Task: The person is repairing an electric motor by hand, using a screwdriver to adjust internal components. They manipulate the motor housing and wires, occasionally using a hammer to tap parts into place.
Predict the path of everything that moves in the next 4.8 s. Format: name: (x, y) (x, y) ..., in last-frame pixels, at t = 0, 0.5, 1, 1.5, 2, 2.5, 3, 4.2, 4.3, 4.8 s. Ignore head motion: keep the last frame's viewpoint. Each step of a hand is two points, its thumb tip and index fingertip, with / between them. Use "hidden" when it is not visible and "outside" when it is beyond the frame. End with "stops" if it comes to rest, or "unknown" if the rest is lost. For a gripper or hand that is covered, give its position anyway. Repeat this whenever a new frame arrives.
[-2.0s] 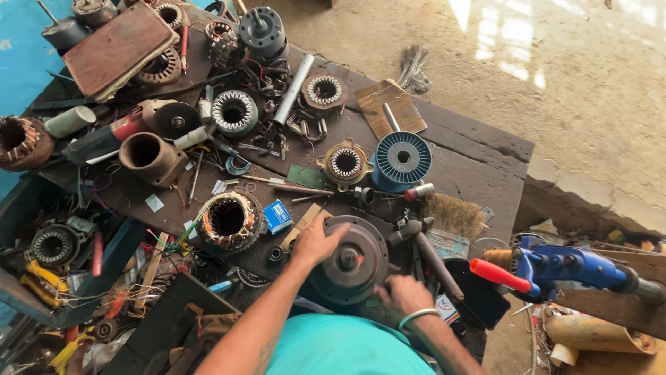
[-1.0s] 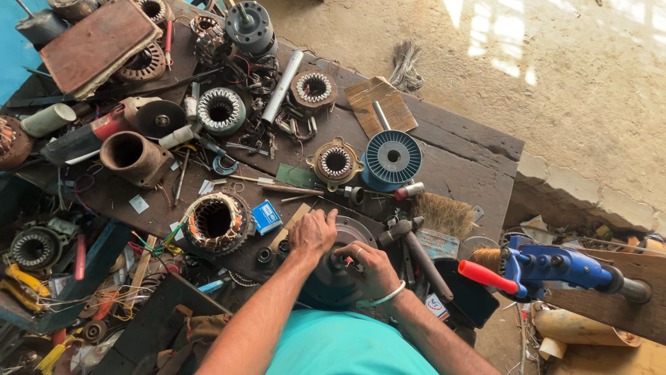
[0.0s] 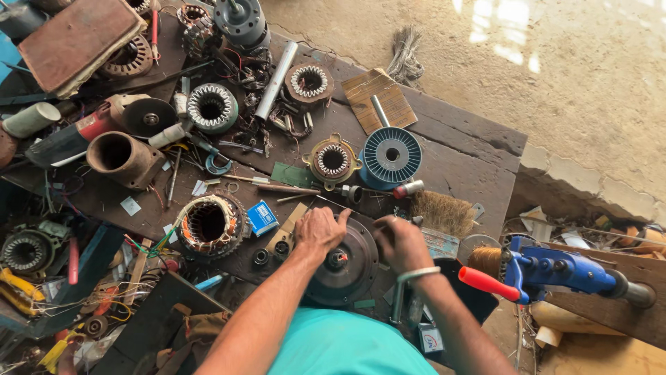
round grey-brown fan motor with shaft and red wires: (337, 260) (337, 263) (341, 262) (340, 258) (333, 253) (336, 247) (335, 247) (328, 266) (329, 265) (349, 271)
long screwdriver with yellow and black handle: hidden hidden hidden hidden hidden hidden hidden (401, 287) (393, 278) (303, 234)
left hand: (347, 209)/(328, 222) (346, 211)/(329, 222) (346, 209)/(329, 222) (343, 206)/(324, 213) (332, 198)/(311, 199) (336, 195)/(311, 201) (331, 191)/(304, 201) (332, 209)/(328, 209) (327, 204)/(330, 206) (285, 196)/(311, 212)
right hand: (374, 232)/(375, 223) (366, 231)/(367, 224) (373, 232)/(381, 239) outside outside outside outside (434, 335)/(429, 293) (419, 328)/(412, 284) (490, 335)/(511, 332)

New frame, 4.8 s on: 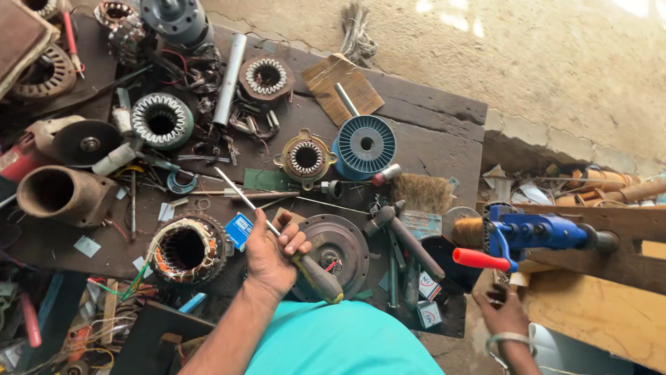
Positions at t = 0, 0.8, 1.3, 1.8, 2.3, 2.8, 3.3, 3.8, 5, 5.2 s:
long screwdriver with yellow and black handle: (283, 241) (299, 227) (260, 196) (285, 214) (383, 232) (424, 241) (410, 235) (397, 225) stops
left hand: (256, 207)/(286, 217) (280, 189)/(308, 208) (245, 160)/(278, 182) (269, 182)/(302, 196) (357, 208)/(383, 222) (345, 252)/(324, 212) (345, 250)/(325, 213) (346, 247)/(325, 212) stops
right hand: (471, 290)/(487, 282) outside outside outside (438, 288)/(440, 246) (471, 259)/(469, 234) (445, 245)/(445, 227) (428, 222)/(432, 196) (417, 224)/(416, 188) (430, 233)/(425, 188)

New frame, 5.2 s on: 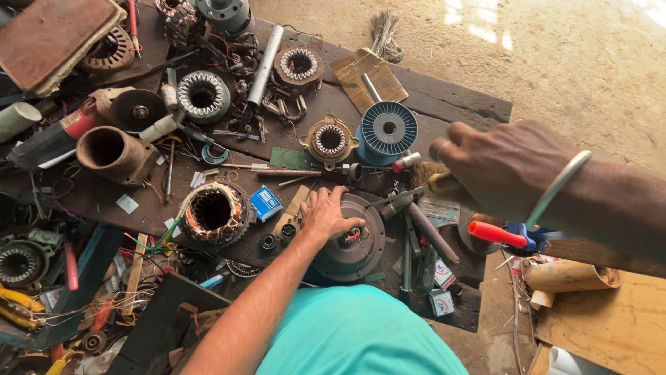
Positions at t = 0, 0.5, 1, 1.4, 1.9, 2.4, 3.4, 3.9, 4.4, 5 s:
long screwdriver with yellow and black handle: (423, 190) (424, 192) (428, 184) (425, 183) (437, 192) (457, 197) (442, 214) (424, 232) (408, 216) (403, 230)
left hand: (364, 225)/(345, 190) (369, 210)/(341, 193) (361, 202)/(341, 198) (361, 201)/(342, 197) (362, 200)/(343, 197) (344, 218)/(321, 195) (330, 213)/(308, 196) (273, 225)/(274, 216) (293, 210)/(295, 207) (356, 204)/(356, 197)
right hand: (452, 198)/(450, 158) (456, 194)/(457, 177) (471, 176)/(478, 165) (457, 177)/(478, 178) (459, 183)/(488, 193) (488, 202)/(497, 195) (485, 239)/(483, 220) (463, 270)/(458, 249) (435, 252)/(437, 233) (414, 266)/(426, 253)

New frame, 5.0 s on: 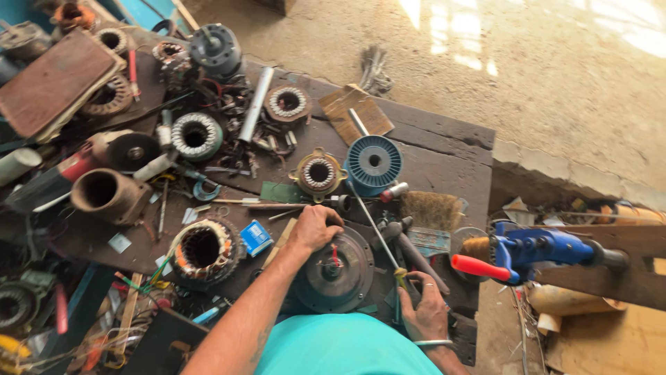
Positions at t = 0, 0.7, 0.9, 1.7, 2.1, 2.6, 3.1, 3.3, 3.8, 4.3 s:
long screwdriver with yellow and black handle: (388, 253) (390, 256) (398, 257) (421, 242) (409, 230) (413, 230) (430, 243) (432, 243) (434, 242) (410, 231)
right hand: (401, 290)/(412, 276) (402, 294)/(412, 280) (415, 291)/(425, 275) (459, 265)/(451, 242) (456, 251)/(438, 227) (454, 248)/(442, 226) (460, 261)/(459, 239) (461, 261)/(461, 240) (465, 262)/(462, 239) (445, 251)/(439, 229)

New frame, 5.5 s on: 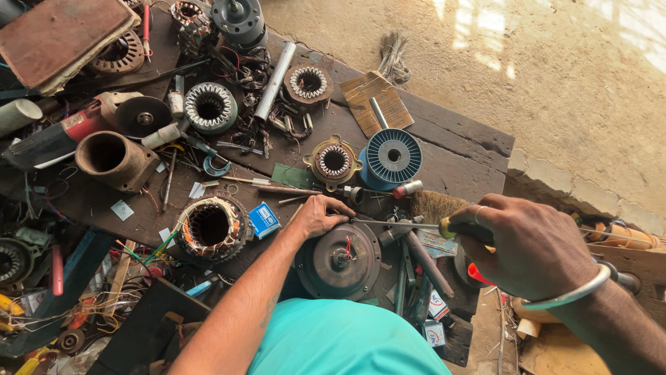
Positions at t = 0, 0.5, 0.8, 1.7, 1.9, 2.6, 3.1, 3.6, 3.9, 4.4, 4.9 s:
long screwdriver with yellow and black handle: (427, 226) (402, 214) (390, 202) (377, 197) (376, 198) (381, 199) (388, 202) (387, 201) (388, 202) (387, 204) (405, 221)
left hand: (346, 220)/(352, 212) (338, 208)/(330, 206) (336, 207)/(329, 214) (333, 206)/(327, 213) (333, 205)/(327, 213) (332, 205)/(327, 212) (334, 204)/(327, 210) (334, 203)/(328, 211) (334, 203)/(328, 210) (334, 205)/(326, 211) (342, 244)/(319, 218)
right hand: (467, 247)/(456, 225) (432, 204)/(437, 204) (416, 191)/(433, 190) (405, 181)/(414, 172) (404, 180)/(409, 168) (406, 190)/(422, 185) (411, 186)/(427, 178) (409, 188)/(431, 176) (409, 188)/(433, 178) (408, 195)/(431, 196) (441, 218)/(420, 197)

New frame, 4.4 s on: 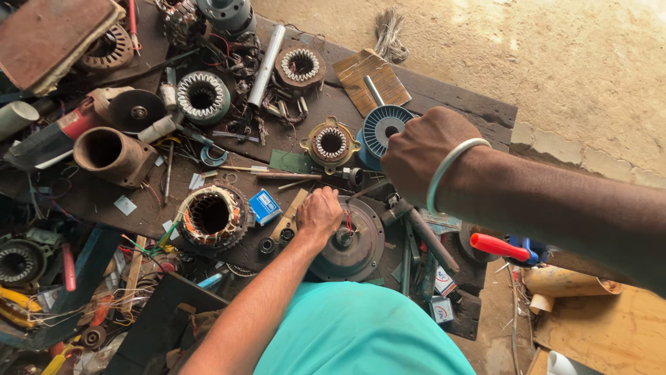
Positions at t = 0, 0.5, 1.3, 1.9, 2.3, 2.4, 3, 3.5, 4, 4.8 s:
round grey-brown fan motor with shaft and red wires: (343, 239) (346, 246) (354, 245) (358, 246) (364, 247) (362, 248) (361, 248) (364, 247) (339, 241) (338, 228)
long screwdriver with yellow and black handle: (386, 182) (406, 198) (455, 321) (459, 327) (460, 324) (454, 336) (453, 333) (465, 318) (452, 288) (442, 276)
left hand: (336, 191)/(330, 198) (348, 230)/(323, 206) (363, 251)/(351, 213) (366, 258)/(357, 216) (368, 260)/(359, 218) (368, 261)/(358, 218) (368, 261)/(355, 219) (367, 260)/(356, 218) (344, 231)/(339, 196) (344, 231)/(348, 224)
right hand: (407, 172)/(430, 172) (441, 192)/(420, 173) (496, 358)/(481, 333) (508, 366)/(495, 336) outside/(506, 349) outside/(498, 349) (507, 364)/(497, 336) (521, 372)/(505, 336) (506, 310)/(489, 313) (475, 298)/(461, 296)

